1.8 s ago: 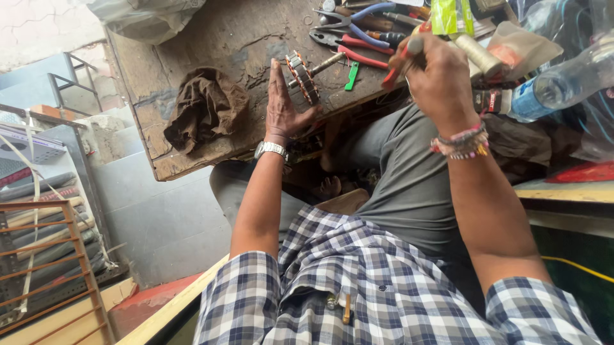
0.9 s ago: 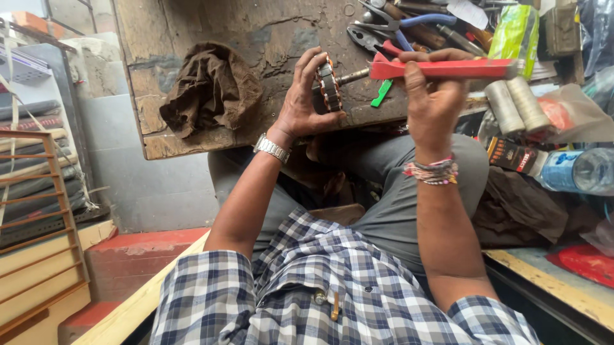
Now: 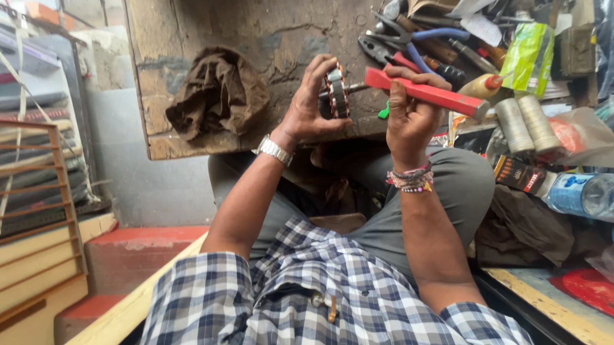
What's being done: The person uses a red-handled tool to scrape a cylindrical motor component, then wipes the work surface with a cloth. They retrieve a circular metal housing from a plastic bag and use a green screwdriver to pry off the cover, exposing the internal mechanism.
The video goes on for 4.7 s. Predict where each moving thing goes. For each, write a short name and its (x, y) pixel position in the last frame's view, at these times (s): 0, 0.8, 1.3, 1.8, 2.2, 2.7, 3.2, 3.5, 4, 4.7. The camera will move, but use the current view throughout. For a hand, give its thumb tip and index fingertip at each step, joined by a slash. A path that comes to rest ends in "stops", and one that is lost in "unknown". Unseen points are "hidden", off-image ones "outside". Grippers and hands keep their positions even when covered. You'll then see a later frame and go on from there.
red flat chisel-like tool: (425, 93) (420, 89) (414, 89) (408, 86) (421, 86) (424, 82) (405, 86) (403, 84) (397, 83) (416, 82)
left hand: (347, 125)/(334, 61) (351, 118)/(337, 60) (348, 120)/(336, 61) (348, 118)/(336, 58) (345, 119)/(334, 61) (346, 130)/(337, 71) (341, 132)/(332, 73) (342, 129)/(329, 67) (342, 130)/(332, 68) (346, 128)/(342, 84)
right hand: (398, 84)/(410, 79) (393, 82)/(403, 77) (388, 83)/(396, 77) (382, 80)/(389, 75) (394, 79)/(402, 75) (398, 75)/(404, 69) (379, 83)/(386, 78) (375, 82)/(385, 75) (371, 83)/(379, 77) (389, 79)/(395, 71)

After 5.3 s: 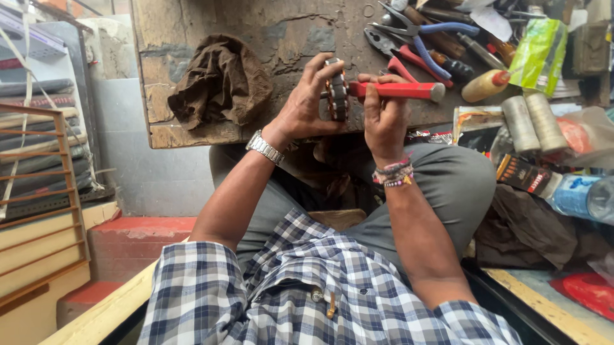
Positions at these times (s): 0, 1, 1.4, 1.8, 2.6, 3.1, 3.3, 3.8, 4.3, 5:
red flat chisel-like tool: (395, 90) (423, 83) (424, 85) (434, 103) (422, 88) (414, 84) (417, 84) (423, 93) (402, 79) (424, 84)
left hand: (341, 129)/(340, 63) (338, 128)/(340, 67) (342, 119)/(337, 61) (341, 126)/(338, 60) (339, 122)/(336, 60) (337, 122)/(346, 80) (338, 121)/(337, 64) (337, 125)/(337, 67) (337, 127)/(337, 67) (343, 115)/(333, 58)
right hand: (371, 85)/(378, 77) (396, 77)/(401, 70) (396, 79)/(400, 72) (400, 91)/(409, 82) (392, 81)/(399, 73) (386, 79)/(393, 71) (389, 78)/(396, 71) (392, 86)/(395, 80) (372, 78)/(371, 73) (394, 79)/(399, 70)

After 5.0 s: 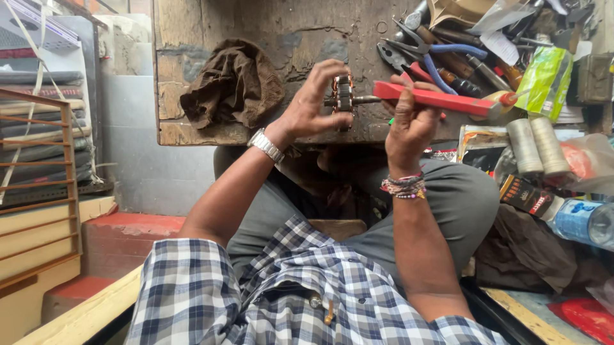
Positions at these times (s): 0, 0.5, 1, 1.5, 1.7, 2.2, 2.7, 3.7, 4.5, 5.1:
red flat chisel-like tool: (436, 100) (437, 97) (430, 111) (414, 97) (413, 99) (429, 103) (412, 102) (423, 98) (448, 115) (436, 112)
left hand: (353, 124)/(349, 68) (344, 145)/(351, 89) (348, 139)/(348, 79) (347, 137)/(349, 78) (351, 132)/(347, 73) (348, 136)/(350, 83) (347, 136)/(349, 81) (347, 138)/(347, 79) (347, 138)/(342, 72) (348, 140)/(346, 73)
right hand: (407, 93)/(412, 84) (407, 91)/(412, 82) (399, 101)/(406, 92) (385, 94)/(391, 87) (384, 97)/(393, 91) (400, 95)/(406, 86) (381, 97)/(391, 90) (394, 91)/(400, 84) (417, 103)/(422, 93) (402, 100)/(405, 91)

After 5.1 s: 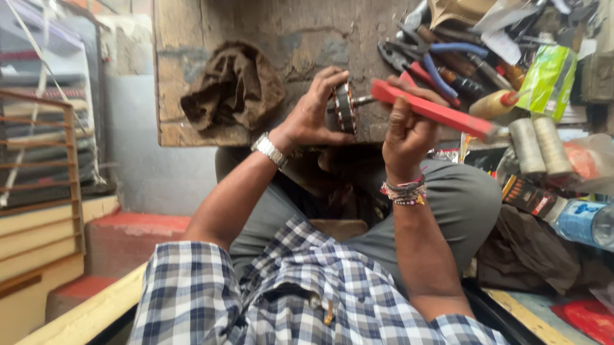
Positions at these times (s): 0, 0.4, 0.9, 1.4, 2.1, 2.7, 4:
red flat chisel-like tool: (436, 111) (406, 96) (445, 95) (421, 116) stops
copper-wound motor stator with shaft: (345, 105) (347, 105) (346, 107) (345, 106) (346, 108) (349, 110) (338, 117)
left hand: (349, 139)/(346, 73) (345, 139)/(350, 76) (346, 140)/(349, 81) (349, 140)/(346, 77) (345, 141)/(355, 77) (344, 142)/(360, 79) (348, 150)/(325, 94)
right hand: (402, 99)/(405, 90) (378, 93)/(383, 87) (419, 85)/(431, 82) (421, 103)/(409, 98) (366, 117)/(361, 109) (363, 117)/(364, 108) (354, 91)/(354, 113)

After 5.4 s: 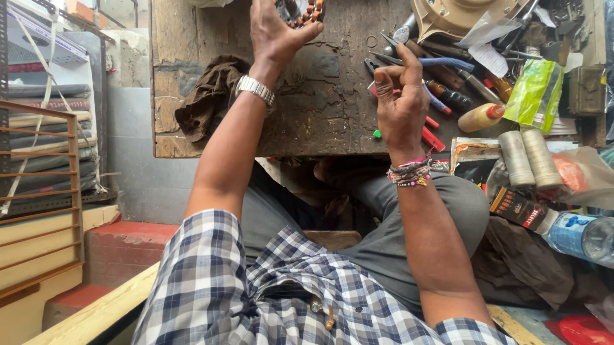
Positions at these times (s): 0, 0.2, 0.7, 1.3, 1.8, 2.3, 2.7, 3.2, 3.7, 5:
copper-wound motor stator with shaft: (300, 8) (316, 9) (311, 16) stops
brown cloth rag: (216, 97) (216, 97) (216, 97) (216, 97) (216, 97) (216, 97) (221, 100) (307, 54) (302, 74) (288, 70)
left hand: (323, 24)/outside (327, 33)/outside (326, 78)/(310, 49) (324, 75)/(316, 51) (335, 77)/(321, 39) (317, 92)/(309, 56) (276, 99)/(256, 63) (341, 63)/(353, 45) (345, 98)/(350, 71) (289, 78)/(299, 59)
right hand: (374, 73)/(400, 46) (368, 75)/(392, 49) (363, 86)/(376, 75) (362, 94)/(373, 83) (361, 99)/(370, 91) (358, 104)/(369, 94) (360, 104)/(370, 94) (363, 102)/(372, 92) (365, 107)/(373, 97) (373, 106)/(380, 97)

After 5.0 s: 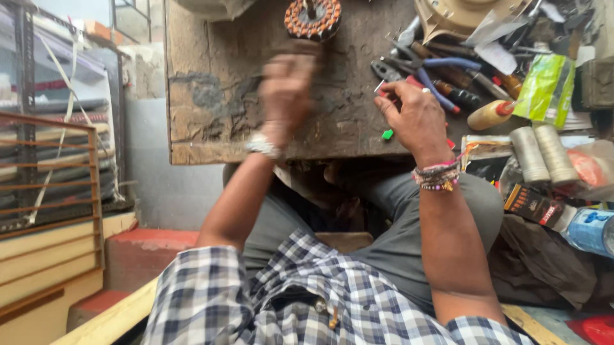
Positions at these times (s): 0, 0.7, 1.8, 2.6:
brown cloth rag: (293, 69) (316, 116) (192, 80) (192, 80)
left hand: (294, 77)/(303, 58) (323, 135)/(336, 123) (252, 125)/(246, 117) (251, 124)/(250, 120)
right hand: (378, 100)/(385, 91) (381, 103)/(389, 93) (364, 116)/(372, 104) (354, 137)/(360, 123)

